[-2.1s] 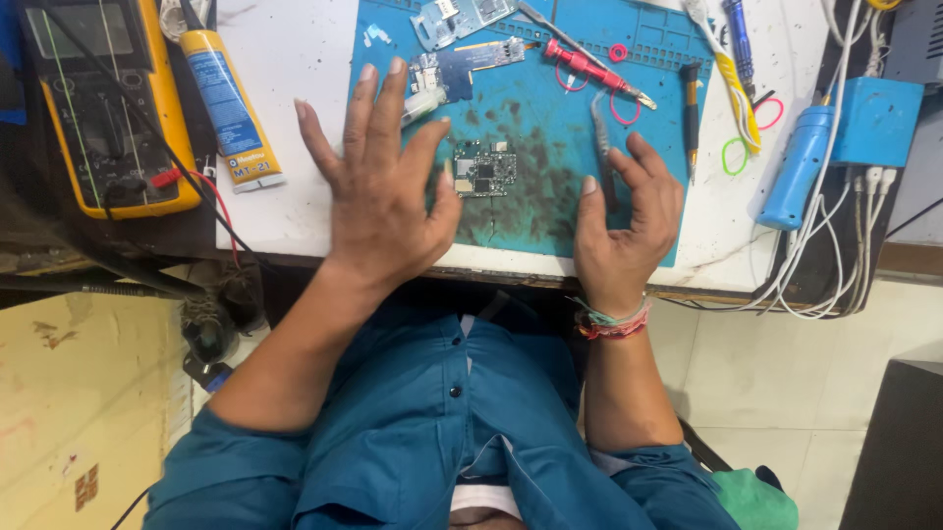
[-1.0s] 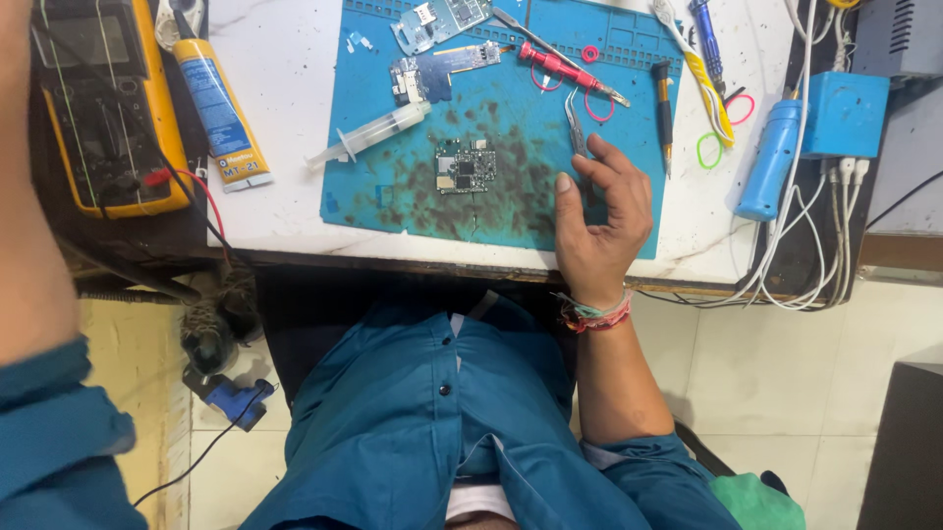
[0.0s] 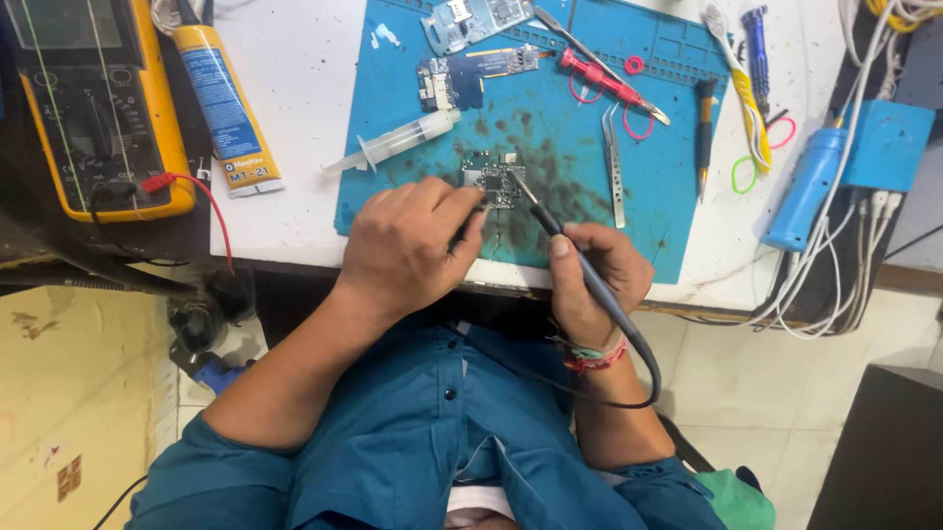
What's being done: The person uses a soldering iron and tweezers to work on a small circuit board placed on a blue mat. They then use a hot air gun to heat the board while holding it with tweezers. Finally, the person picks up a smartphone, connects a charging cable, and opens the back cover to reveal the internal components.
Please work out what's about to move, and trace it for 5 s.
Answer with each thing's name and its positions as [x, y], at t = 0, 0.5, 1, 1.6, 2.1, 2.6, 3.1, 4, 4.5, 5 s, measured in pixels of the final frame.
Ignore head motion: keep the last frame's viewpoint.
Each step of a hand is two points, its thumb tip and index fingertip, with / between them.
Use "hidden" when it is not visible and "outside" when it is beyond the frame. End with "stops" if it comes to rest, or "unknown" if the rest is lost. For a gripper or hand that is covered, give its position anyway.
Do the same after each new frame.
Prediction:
left hand: [479, 222]/[476, 200] [482, 219]/[480, 193] [482, 219]/[480, 190] [484, 218]/[478, 191] [482, 217]/[479, 192] [482, 219]/[479, 193] [497, 221]/[476, 150] [481, 220]/[478, 171] [482, 219]/[471, 144] [483, 217]/[468, 139]
right hand: [560, 236]/[571, 220] [548, 240]/[558, 235] [542, 240]/[554, 233] [542, 239]/[553, 232] [542, 240]/[553, 233] [545, 240]/[553, 234] [555, 238]/[567, 230] [542, 238]/[553, 234] stops

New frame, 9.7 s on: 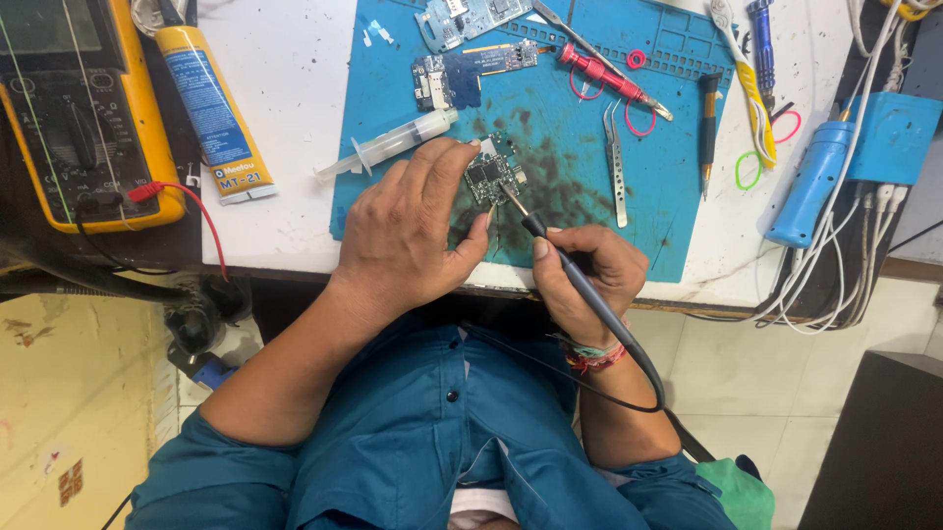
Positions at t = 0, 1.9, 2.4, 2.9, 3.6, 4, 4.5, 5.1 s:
dark grey corded soldering iron: [572, 271] [570, 268] [570, 266] [569, 267] [569, 268] [568, 269] [568, 269] [598, 256]
right hand: [543, 240]/[553, 235] [541, 235]/[551, 230] [541, 234]/[551, 229] [541, 235]/[551, 230] [541, 235]/[551, 230] [541, 234]/[553, 229] [540, 236]/[550, 231] [558, 226]/[567, 216]

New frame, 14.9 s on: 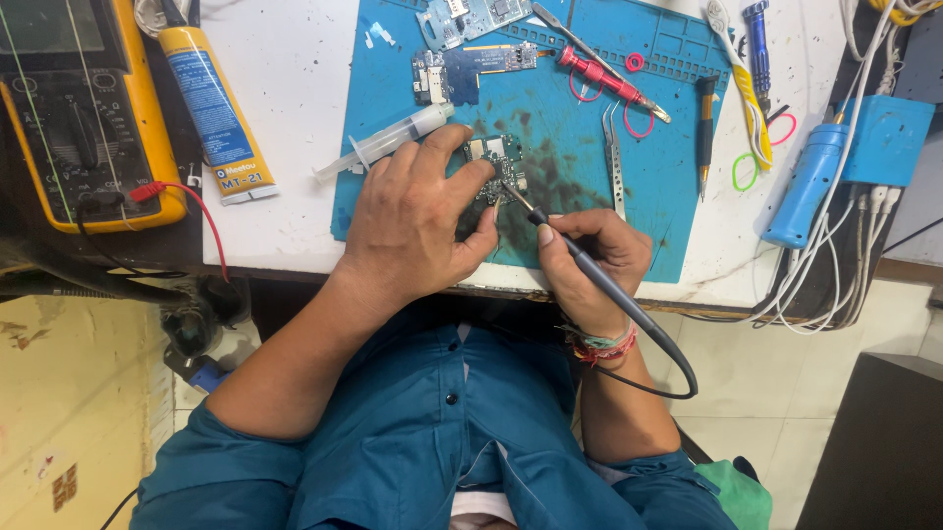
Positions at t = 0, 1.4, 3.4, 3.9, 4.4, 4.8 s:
dark grey corded soldering iron: [584, 262] [545, 299] hidden hidden hidden hidden
curved-tip metal tweezers: [613, 163] [613, 163] [612, 154] [603, 177] [598, 200] [599, 189]
left hand: [491, 215]/[487, 169] [526, 281]/[539, 245] [148, 204]/[19, 139] [492, 231]/[476, 131] [496, 223]/[479, 134] [495, 222]/[485, 135]
right hand: [548, 228]/[555, 222] [500, 296]/[550, 269] [609, 174]/[632, 148] [612, 208]/[620, 150] [574, 191]/[587, 172] [573, 183]/[582, 163]

